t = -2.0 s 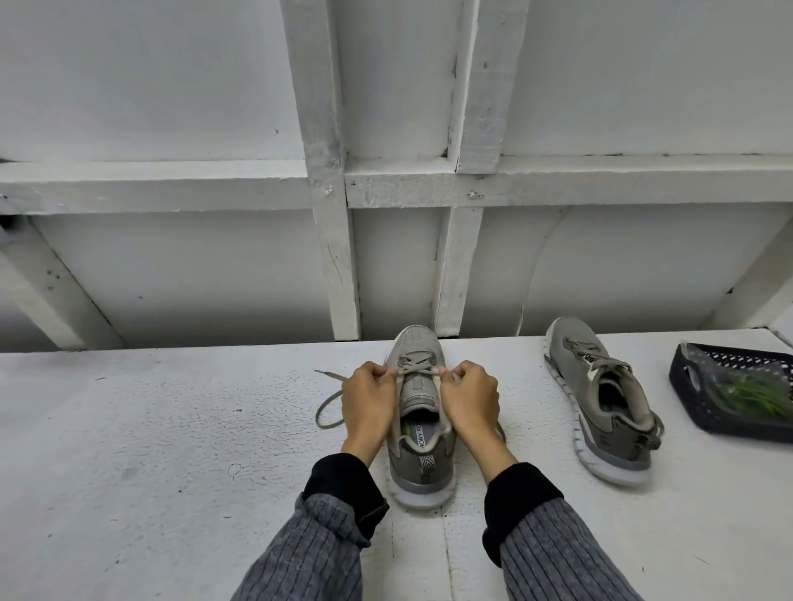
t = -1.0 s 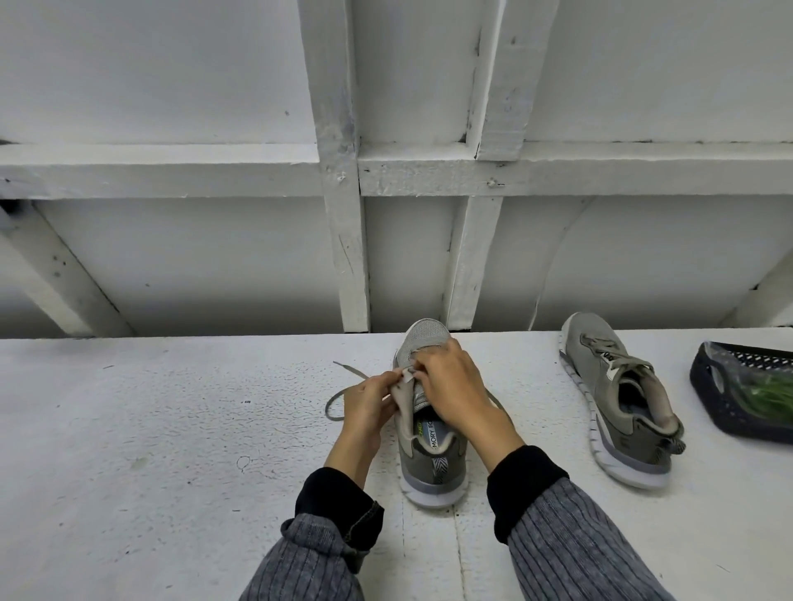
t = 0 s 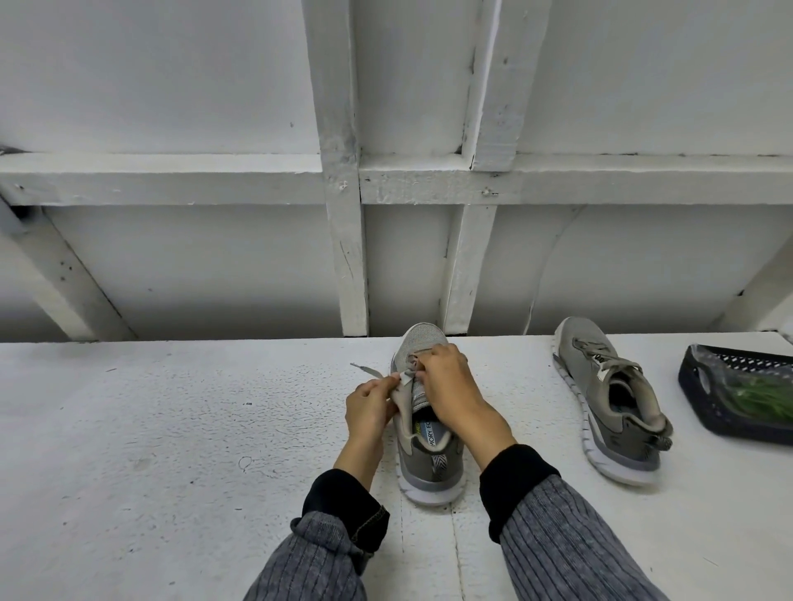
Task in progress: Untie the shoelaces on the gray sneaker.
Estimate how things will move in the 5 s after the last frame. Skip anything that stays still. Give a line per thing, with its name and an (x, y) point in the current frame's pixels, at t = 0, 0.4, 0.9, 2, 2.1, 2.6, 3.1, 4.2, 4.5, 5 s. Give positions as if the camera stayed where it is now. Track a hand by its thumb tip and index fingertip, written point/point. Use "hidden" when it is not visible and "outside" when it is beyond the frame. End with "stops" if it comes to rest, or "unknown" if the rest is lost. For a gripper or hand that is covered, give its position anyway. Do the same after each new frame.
gray shoelace: (414, 364) (447, 350) (428, 361) (446, 372) (445, 372) (428, 361) (428, 361) (419, 360) (419, 361) (439, 363)
left hand: (397, 379)/(398, 388) (397, 380)/(398, 391) (397, 379)/(398, 390) (396, 381)/(400, 391) (396, 379)/(400, 390) (402, 368)/(400, 379) (396, 366)/(396, 381) (384, 351)/(398, 354) (386, 354)/(391, 353) (436, 357)/(435, 360)
right hand: (421, 365)/(415, 357) (505, 308)/(500, 309) (452, 339)/(447, 325) (469, 388)/(466, 392) (474, 383)/(473, 381) (438, 363)/(447, 368) (468, 367)/(463, 381) stops

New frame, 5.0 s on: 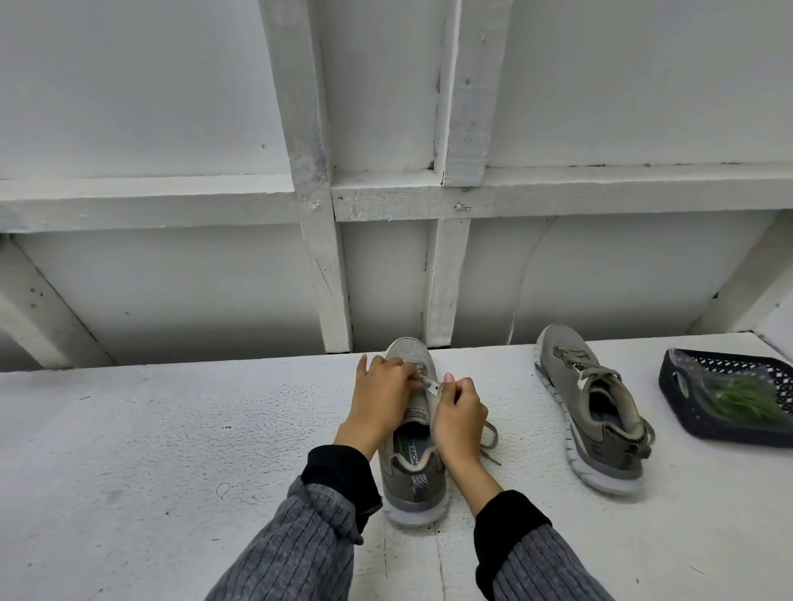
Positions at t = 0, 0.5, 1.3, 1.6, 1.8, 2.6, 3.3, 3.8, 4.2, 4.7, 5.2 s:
gray shoelace: (420, 378) (383, 371) (419, 380) (415, 376) (400, 371) (382, 385) (409, 379) (408, 380) (407, 383) (388, 385) (408, 376)
left hand: (416, 372)/(416, 374) (330, 345)/(337, 343) (418, 380)/(419, 374) (409, 373)/(416, 376) (376, 350)/(383, 351) (350, 393)/(343, 380) (396, 377)/(388, 377) (382, 382)/(381, 390) (383, 390)/(385, 394) (377, 394)/(384, 402) (376, 394)/(384, 398)
right hand: (452, 376)/(447, 399) (450, 375)/(445, 399) (452, 376)/(447, 401) (450, 375)/(447, 400) (451, 376)/(446, 401) (450, 376)/(445, 400) (419, 376)/(428, 381) (440, 379)/(445, 399) (430, 379)/(439, 396) (399, 380)/(389, 378) (429, 361)/(425, 365)

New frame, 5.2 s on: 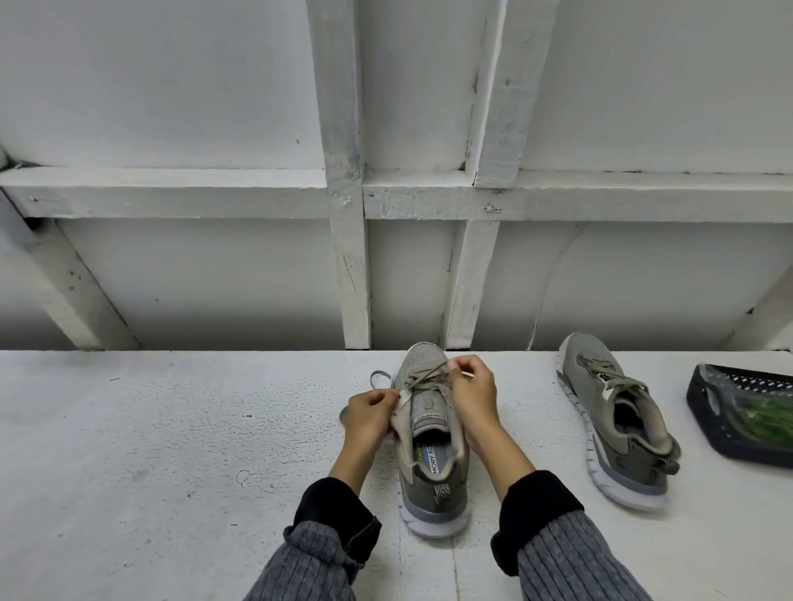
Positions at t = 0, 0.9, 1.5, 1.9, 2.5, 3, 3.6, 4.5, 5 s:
gray shoelace: (429, 375) (412, 382) (445, 385) (416, 383) (442, 380) (446, 384) (447, 389) (425, 382) (436, 381)
left hand: (396, 392)/(404, 396) (395, 395)/(406, 400) (397, 393)/(404, 401) (395, 394)/(404, 402) (396, 392)/(404, 398) (395, 395)/(404, 394) (399, 392)/(404, 398) (402, 387)/(402, 387) (432, 383)/(434, 379)
right hand: (450, 362)/(446, 366) (419, 382)/(414, 384) (495, 401)/(492, 390) (425, 382)/(417, 373) (475, 342)/(473, 344) (487, 333)/(481, 334) (480, 408)/(473, 406) (465, 380)/(464, 400) (464, 377)/(466, 404)

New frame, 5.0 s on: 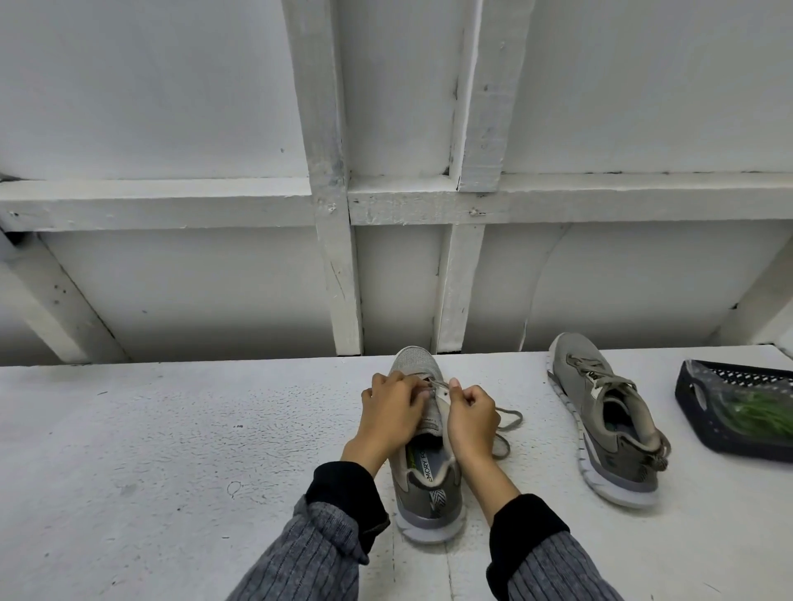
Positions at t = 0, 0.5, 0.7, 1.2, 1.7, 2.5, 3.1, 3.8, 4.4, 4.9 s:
gray shoelace: (426, 385) (409, 384) (405, 386) (411, 384) (405, 381) (406, 386) (430, 382) (430, 381) (392, 389) (426, 383)
left hand: (423, 387)/(424, 383) (368, 387)/(379, 383) (367, 407)/(374, 398) (388, 390)/(394, 383) (372, 374)/(376, 373) (368, 386)/(379, 383) (415, 372)/(426, 369) (418, 367)/(425, 373) (307, 394)/(316, 390) (407, 361)/(416, 357)

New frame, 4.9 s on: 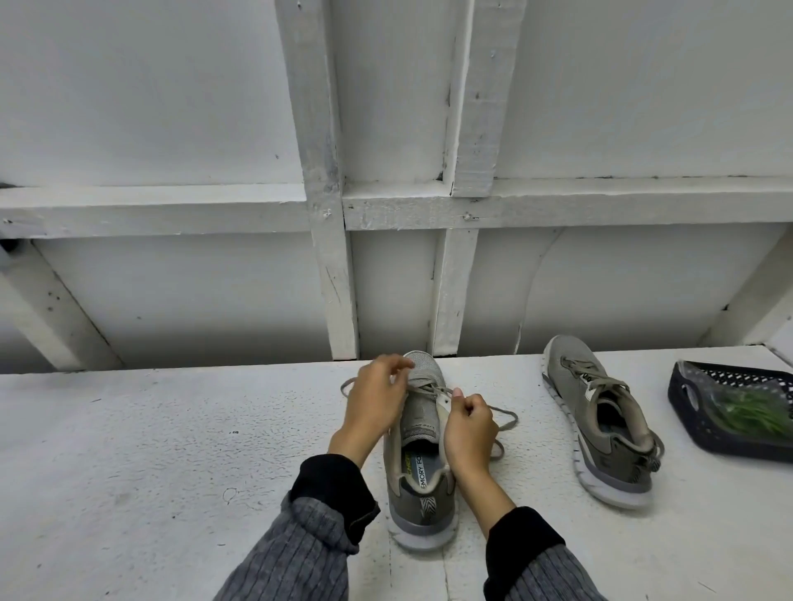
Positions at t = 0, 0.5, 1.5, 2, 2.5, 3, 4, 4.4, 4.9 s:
gray shoelace: (421, 387) (436, 388) (388, 389) (395, 391) (419, 387) (417, 387) (414, 387) (397, 392) (410, 386)
left hand: (403, 365)/(411, 361) (431, 389)/(431, 385) (317, 356)/(327, 362) (367, 403)/(370, 402) (406, 389)/(406, 391) (395, 389)/(393, 390) (396, 396)/(394, 398) (394, 399)/(393, 410) (391, 397)/(393, 399)
right hand: (459, 389)/(456, 416) (459, 390)/(455, 415) (459, 389)/(455, 414) (459, 390)/(456, 416) (436, 389)/(438, 389) (435, 381)/(440, 384) (436, 375)/(435, 402) (412, 387)/(401, 389) (426, 364)/(424, 369)

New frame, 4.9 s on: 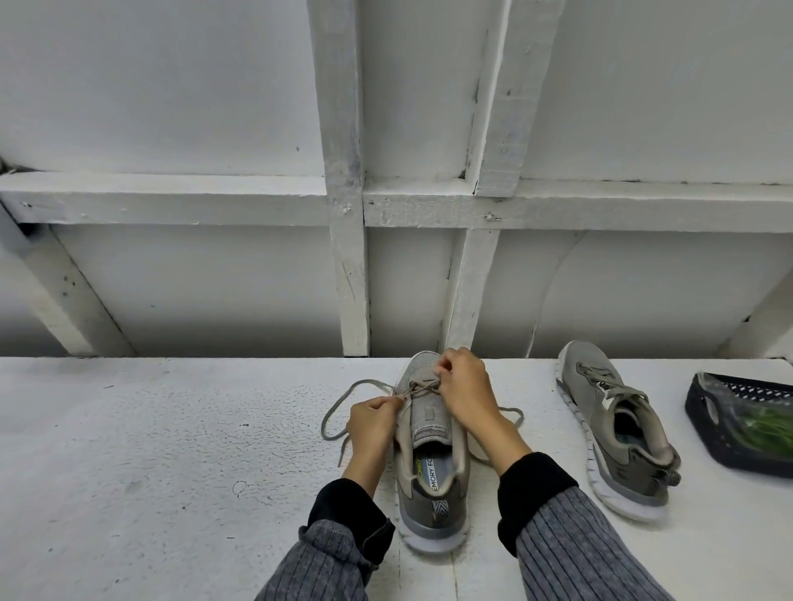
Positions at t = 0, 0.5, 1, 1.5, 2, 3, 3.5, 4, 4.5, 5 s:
gray shoelace: (424, 387) (407, 391) (432, 389) (406, 391) (431, 378) (415, 390) (427, 380) (463, 400) (457, 400) (435, 390)
right hand: (440, 365)/(438, 370) (421, 382)/(414, 385) (473, 397)/(464, 389) (414, 389)/(407, 386) (459, 350)/(454, 352) (419, 389)/(412, 384) (436, 358)/(431, 363) (490, 322)/(486, 328) (464, 415)/(459, 408) (454, 374)/(467, 366)

